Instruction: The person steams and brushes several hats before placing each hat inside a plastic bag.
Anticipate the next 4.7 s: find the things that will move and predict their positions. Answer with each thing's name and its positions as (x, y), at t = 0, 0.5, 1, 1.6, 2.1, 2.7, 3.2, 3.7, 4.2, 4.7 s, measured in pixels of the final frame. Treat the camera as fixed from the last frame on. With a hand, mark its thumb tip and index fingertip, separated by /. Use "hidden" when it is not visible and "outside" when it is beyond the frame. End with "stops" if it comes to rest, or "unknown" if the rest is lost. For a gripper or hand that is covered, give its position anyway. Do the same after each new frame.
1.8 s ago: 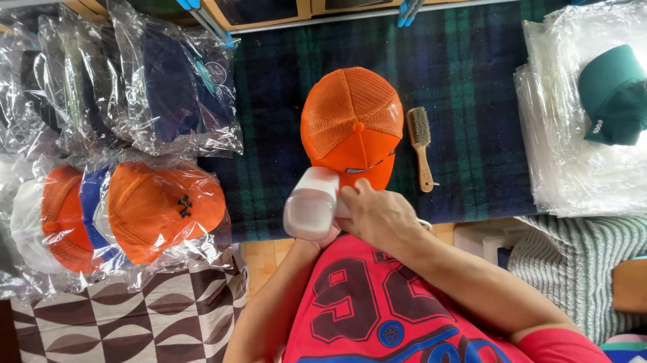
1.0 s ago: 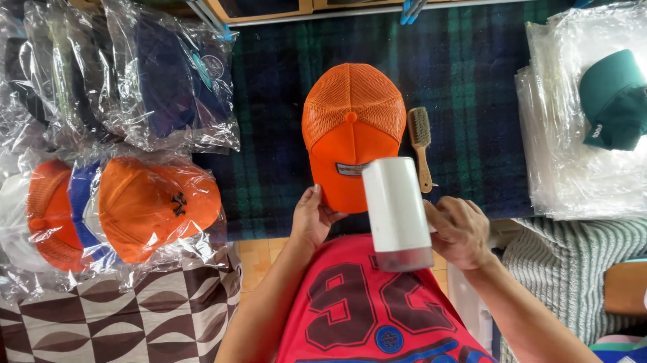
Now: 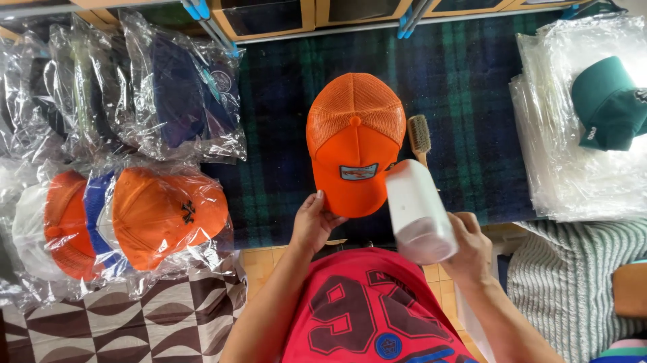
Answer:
white handheld steamer: (419, 212) (444, 148) (450, 118) (457, 114) (469, 108) (222, 94) (258, 138) (254, 143) (253, 122) (253, 122)
wooden brush: (420, 144) (420, 144) (420, 144) (420, 144) (420, 144) (420, 144) (423, 146) (432, 144) (408, 143) (385, 137)
left hand: (319, 191)/(324, 199) (351, 97)/(355, 79) (351, 100)/(347, 80) (363, 101)/(352, 76) (347, 73)/(332, 65) (267, 146)/(264, 145) (268, 161)/(263, 164) (279, 162)/(274, 166) (322, 141)/(301, 117) (337, 150)/(309, 124)
right hand: (437, 240)/(438, 220) (419, 199)/(435, 181) (425, 153)/(450, 159) (447, 157)/(449, 169) (460, 136)/(460, 140) (329, 189)/(322, 157) (415, 163)/(432, 155) (433, 168)/(442, 155) (409, 157)/(411, 146) (402, 166)/(402, 153)

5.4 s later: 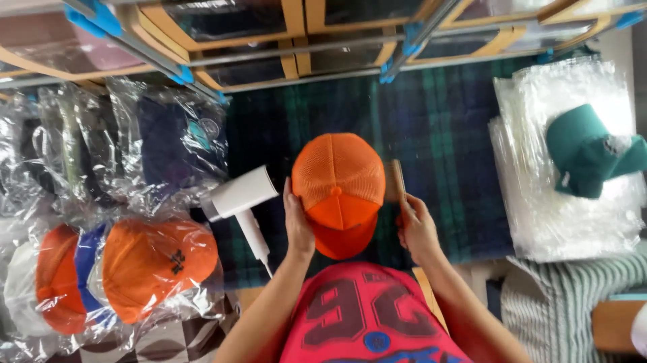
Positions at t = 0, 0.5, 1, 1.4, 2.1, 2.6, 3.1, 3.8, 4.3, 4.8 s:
wooden brush: (399, 192) (395, 188) (398, 148) (386, 188) (348, 178) (303, 143) (309, 124) (282, 149) (282, 212) (319, 199)
left hand: (290, 193)/(289, 175) (301, 201)/(291, 180) (300, 192)/(290, 167) (299, 190)/(290, 164) (356, 211)/(339, 180) (306, 161)/(299, 142) (304, 127)/(300, 135) (281, 162)/(279, 167) (285, 216)/(285, 225) (310, 215)/(304, 206)
right hand: (405, 198)/(403, 195) (405, 194)/(400, 191) (408, 168)/(404, 158) (402, 209)/(400, 193) (363, 207)/(369, 192) (348, 212)/(343, 203) (350, 213)/(343, 206) (349, 213)/(342, 204) (357, 192)/(363, 161) (359, 191)/(367, 159)

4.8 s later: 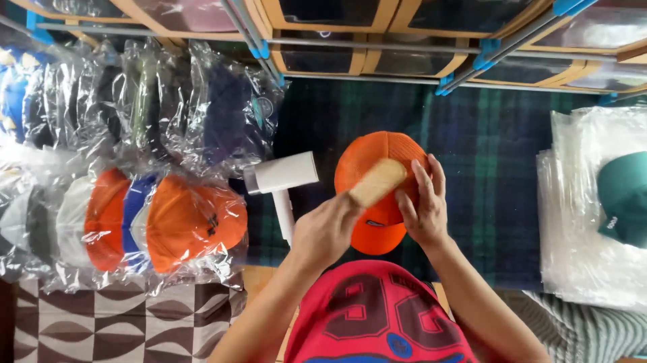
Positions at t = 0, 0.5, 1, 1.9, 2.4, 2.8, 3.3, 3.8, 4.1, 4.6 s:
orange mesh trucker cap: (381, 191) (380, 189) (378, 192) (387, 184) (378, 176) (378, 184) (377, 186) (380, 194) (385, 132) (393, 116)
wooden brush: (371, 188) (365, 169) (364, 123) (360, 229) (351, 239) (488, 220) (462, 219) (544, 227) stops
left hand: (353, 204)/(348, 194) (344, 192)/(339, 189) (356, 127)/(344, 136) (353, 243)/(354, 239) (319, 206)/(342, 201) (333, 206)/(340, 211) (330, 198)/(334, 194) (342, 165)/(345, 152) (341, 113)/(344, 101) (363, 149)/(355, 141)
right hand: (401, 192)/(417, 162) (399, 194)/(413, 166) (397, 193)/(423, 162) (373, 252)/(375, 231) (358, 246)/(379, 247) (477, 235)/(485, 240) (439, 206)/(446, 195) (436, 168)/(409, 161) (442, 106)/(415, 104) (501, 164)/(504, 154)

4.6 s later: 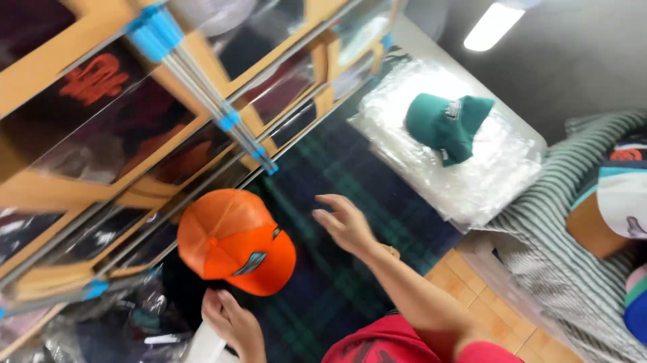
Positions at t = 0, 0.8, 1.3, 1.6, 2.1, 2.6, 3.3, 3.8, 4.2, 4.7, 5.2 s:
wooden brush: (390, 252) (390, 252) (390, 252) (390, 252) (390, 252) (390, 252) (390, 252) (390, 252) (330, 246) (348, 223) (356, 223)
teal cap: (447, 125) (406, 136) (379, 130) (412, 124) (416, 141) stops
clear plastic bag: hidden (431, 168) (437, 132) (518, 111) (473, 147) (349, 260) outside (233, 361) (242, 361) outside outside
left hand: (222, 297)/(215, 293) (409, 153)/(405, 130) (370, 143)/(362, 130) (399, 146)/(399, 129) (401, 186)/(402, 176) (328, 311)/(324, 315) outside outside outside outside outside
right hand: (318, 213)/(318, 200) (437, 126)/(433, 118) (460, 134)/(470, 133) (550, 144)/(562, 139) (525, 185)/(529, 180) (386, 295)/(385, 270) (328, 307)/(318, 306) (335, 264)/(332, 265) (348, 259)/(348, 243) (333, 249)/(338, 228) outside/(240, 348)

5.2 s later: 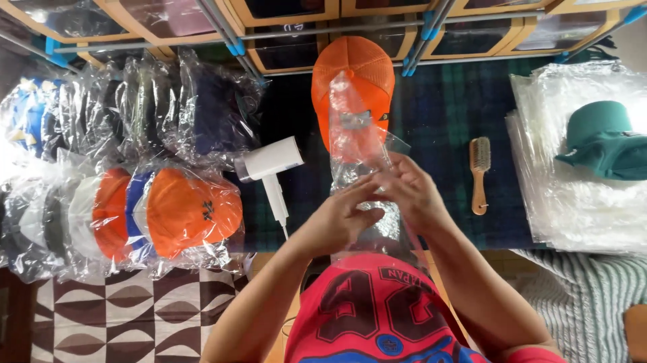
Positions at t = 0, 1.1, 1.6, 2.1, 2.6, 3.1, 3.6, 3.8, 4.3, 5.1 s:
clear plastic bag: (366, 171) (442, 184) (441, 197) (403, 212) (359, 201) (359, 198) (365, 195) stops
left hand: (383, 209)/(384, 178) (350, 188)/(360, 198) (372, 191)/(386, 204) (340, 220)/(343, 222) (285, 237)/(269, 228) (407, 189)/(402, 166) (397, 190)/(393, 166) stops
right hand: (380, 178)/(374, 156) (506, 184)/(506, 172) (490, 199)/(490, 190) (476, 205)/(479, 198) (445, 184)/(452, 174) (419, 196)/(428, 184) (411, 139)/(418, 135) (417, 132)/(419, 135) (413, 135)/(416, 136) (417, 142)/(423, 145)

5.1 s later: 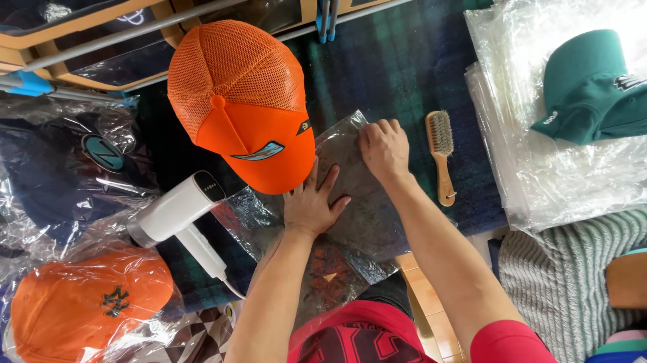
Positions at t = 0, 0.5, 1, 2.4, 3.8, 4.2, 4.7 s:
orange mesh trucker cap: (243, 105) (243, 105) (243, 105) (243, 105) (254, 108) (271, 128) (316, 215)
clear plastic bag: (313, 214) (327, 214) (334, 224) (338, 239) (205, 341) stops
left hand: (346, 198)/(337, 167) (347, 197)/(335, 166) (347, 198)/(335, 164) (360, 227)/(349, 187) (237, 183)/(231, 177) (259, 210)/(257, 197) (286, 257)/(273, 247)
right hand: (361, 133)/(369, 135) (393, 129)/(403, 138) (401, 143)/(405, 146) (422, 206)/(429, 193) (285, 85)/(304, 83) (324, 125)/(325, 113) (366, 196)/(363, 191)

